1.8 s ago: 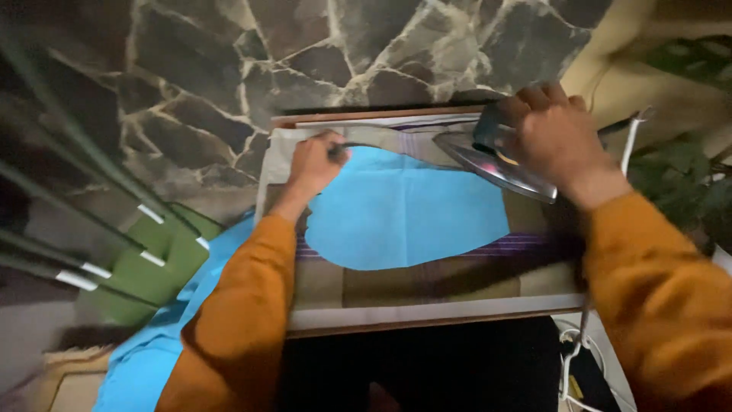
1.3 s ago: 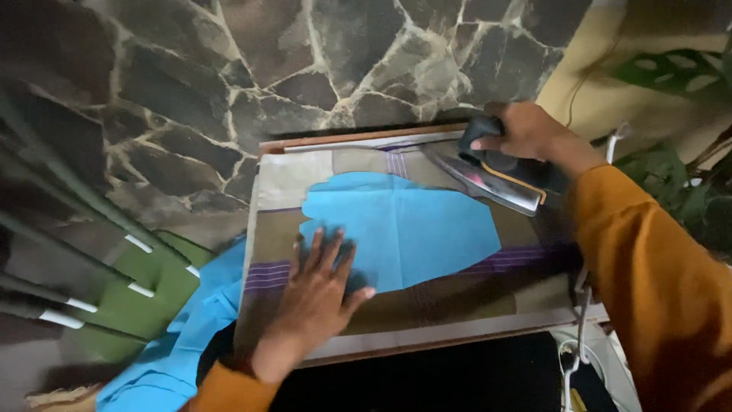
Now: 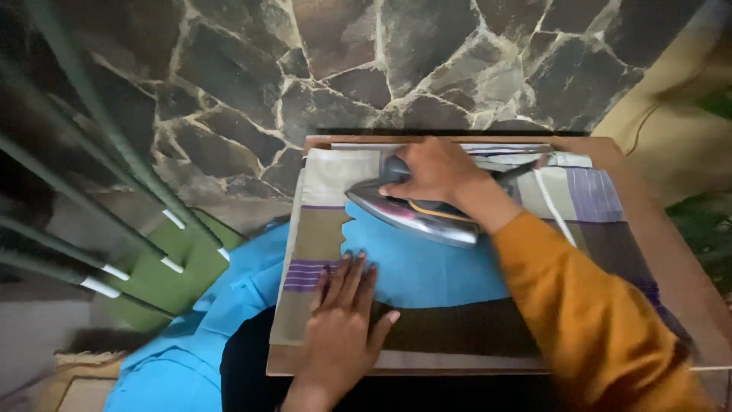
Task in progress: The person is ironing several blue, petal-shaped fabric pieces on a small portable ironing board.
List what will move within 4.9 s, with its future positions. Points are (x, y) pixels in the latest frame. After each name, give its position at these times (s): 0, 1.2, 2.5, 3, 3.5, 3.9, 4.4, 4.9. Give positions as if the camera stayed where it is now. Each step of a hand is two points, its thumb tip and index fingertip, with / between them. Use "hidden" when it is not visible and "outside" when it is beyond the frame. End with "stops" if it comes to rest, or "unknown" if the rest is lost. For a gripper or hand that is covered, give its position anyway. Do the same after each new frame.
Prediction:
clothes iron: (419, 208) (379, 239) (425, 288) (404, 285) (527, 275) (419, 249) (404, 240) (480, 241)
left hand: (397, 312)/(374, 264) (351, 306)/(339, 266) (315, 304)/(305, 281) (316, 302)/(305, 281) (376, 317)/(370, 284) (374, 317)/(360, 282) (377, 317)/(357, 275) (322, 244)/(323, 236)
right hand: (382, 194)/(413, 180) (341, 221)/(371, 196) (404, 288)/(430, 259) (363, 286)/(394, 250) (510, 278)/(513, 237) (390, 250)/(421, 221) (370, 229)/(408, 212) (450, 226)/(473, 201)

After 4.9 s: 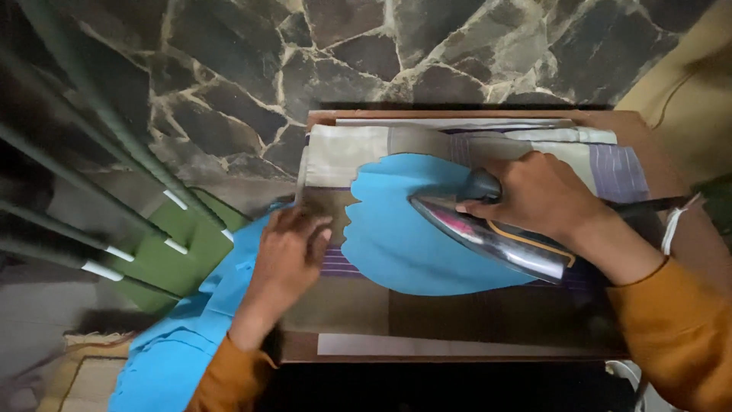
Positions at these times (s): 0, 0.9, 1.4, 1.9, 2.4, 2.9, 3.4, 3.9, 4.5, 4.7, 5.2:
blue petal-shaped fabric piece: (429, 238) (429, 238) (429, 238) (446, 228) (466, 165) (483, 197) (432, 213) stops
clothes iron: (498, 227) (461, 186) (544, 190) (567, 184) (587, 189) (590, 185) (599, 165) (486, 249) stops
left hand: (327, 229)/(328, 220) (353, 232)/(332, 197) (329, 190)/(331, 176) (396, 171)/(378, 153) (423, 89)/(411, 98) (400, 246)/(435, 254) (301, 309)/(339, 286) (342, 234)/(357, 223) (356, 223)/(357, 232) (349, 229)/(354, 231) (348, 228)/(345, 239)
right hand: (464, 210)/(488, 183) (432, 169)/(456, 145) (517, 166)/(547, 144) (540, 159)/(574, 141) (546, 158)/(562, 136) (545, 160)/(567, 138) (575, 141)/(626, 110) (465, 259)/(482, 218) (466, 255)/(474, 209) stops

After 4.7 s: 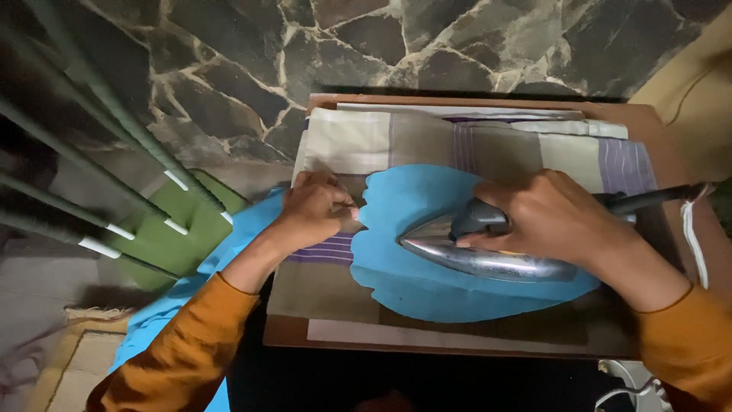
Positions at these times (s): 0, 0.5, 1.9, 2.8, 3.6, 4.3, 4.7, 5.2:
clothes iron: (492, 244) (491, 244) (553, 194) (447, 217) (411, 240) (492, 304) (587, 293) (592, 298)
left hand: (350, 216)/(356, 218) (349, 215)/(346, 226) (348, 218)/(351, 209) (324, 195)/(331, 180) (296, 177)/(307, 167) (294, 178)/(309, 174) (336, 254)/(345, 240) (405, 306)/(414, 307)
right hand: (466, 247)/(476, 199) (468, 249)/(477, 199) (527, 174)/(555, 147) (419, 215)/(447, 182) (373, 238)/(401, 203) (480, 321)/(483, 262) (576, 305)/(587, 267) (575, 305)/(583, 259)

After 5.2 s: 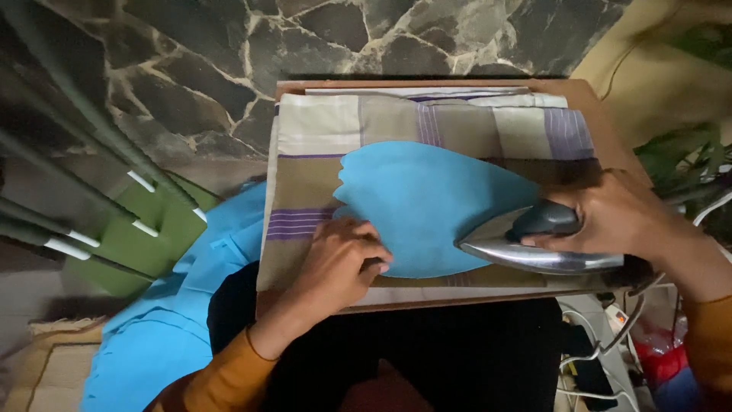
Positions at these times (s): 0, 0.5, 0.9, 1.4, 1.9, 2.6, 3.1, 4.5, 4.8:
clothes iron: (543, 240) (544, 238) (495, 240) (511, 240) (509, 214) (381, 156) (467, 181) (409, 206) (399, 223)
left hand: (383, 267)/(391, 265) (359, 296)/(374, 305) (378, 401)/(390, 396) (394, 292)/(397, 270) (426, 291)/(420, 269) (416, 265)/(392, 281) (404, 237)/(374, 196) (293, 225)/(275, 194) (273, 243)/(253, 212)
right hand: (530, 247)/(534, 209) (532, 244)/(546, 216) (469, 251)/(484, 213) (493, 253)/(491, 228) (485, 218)/(499, 180) (343, 142)/(389, 122) (435, 168)/(474, 146) (370, 194)/(390, 183) (374, 226)/(378, 207)

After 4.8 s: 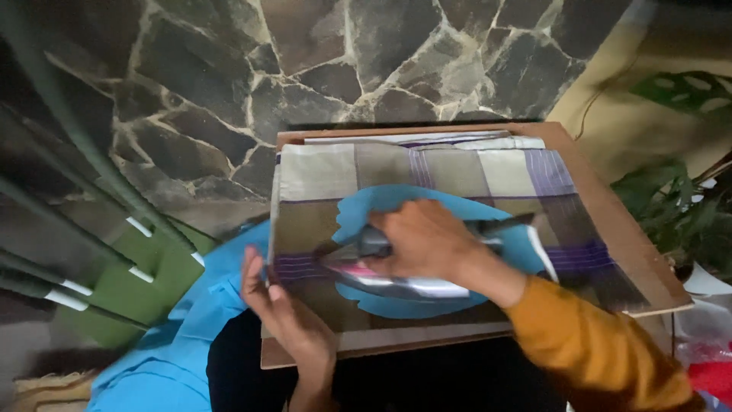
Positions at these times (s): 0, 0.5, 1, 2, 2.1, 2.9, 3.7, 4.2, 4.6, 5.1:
clothes iron: (398, 263) (456, 290) (436, 215) (515, 297) (513, 300) (416, 252) (374, 270) (466, 286) (402, 249) (403, 238)
left hand: (281, 290)/(261, 259) (339, 274)/(335, 249) (407, 285)/(389, 244) (392, 284)/(379, 248) (393, 285)/(381, 250) (283, 278)/(285, 241) (259, 316)/(258, 280) (350, 315)/(349, 284) (371, 326)/(365, 299) (370, 328)/(365, 298)
right hand: (375, 267)/(378, 249) (431, 298)/(443, 275) (406, 204)/(431, 202) (495, 307)/(497, 282) (495, 309)/(502, 286) (386, 253)/(408, 224) (335, 275)/(369, 245) (437, 283)/(449, 258) (370, 244)/(409, 234) (374, 234)/(411, 222)

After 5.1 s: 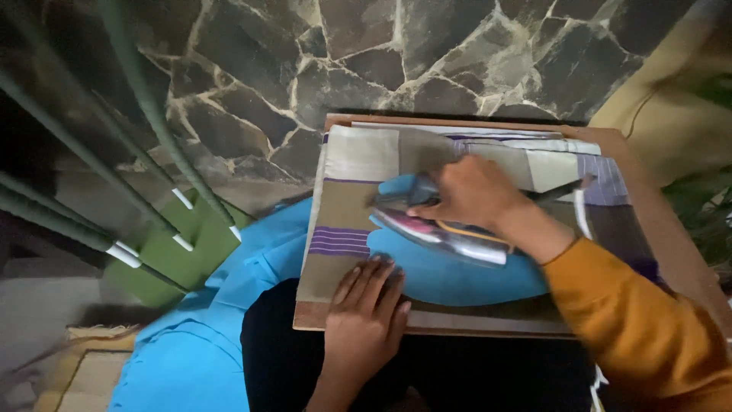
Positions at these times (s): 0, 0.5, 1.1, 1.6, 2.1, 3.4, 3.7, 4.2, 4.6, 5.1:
clothes iron: (441, 222) (419, 184) (535, 209) (563, 255) (495, 224) (557, 290) (562, 279) (441, 231) (417, 205) (414, 250)
left hand: (407, 302)/(403, 274) (411, 303)/(406, 268) (414, 303)/(410, 271) (399, 308)/(391, 267) (320, 277)/(302, 238) (425, 276)/(414, 233) (421, 279)/(411, 240) (388, 275)/(383, 245) (365, 260)/(343, 228) (331, 270)/(310, 238)
right hand: (413, 216)/(450, 207) (388, 175)/(434, 157) (505, 196)/(547, 180) (536, 256)/(549, 223) (465, 213)/(511, 202) (541, 300)/(541, 270) (550, 289)/(561, 266) (410, 225)/(459, 217) (382, 193)/(424, 181) (381, 244)/(408, 219)

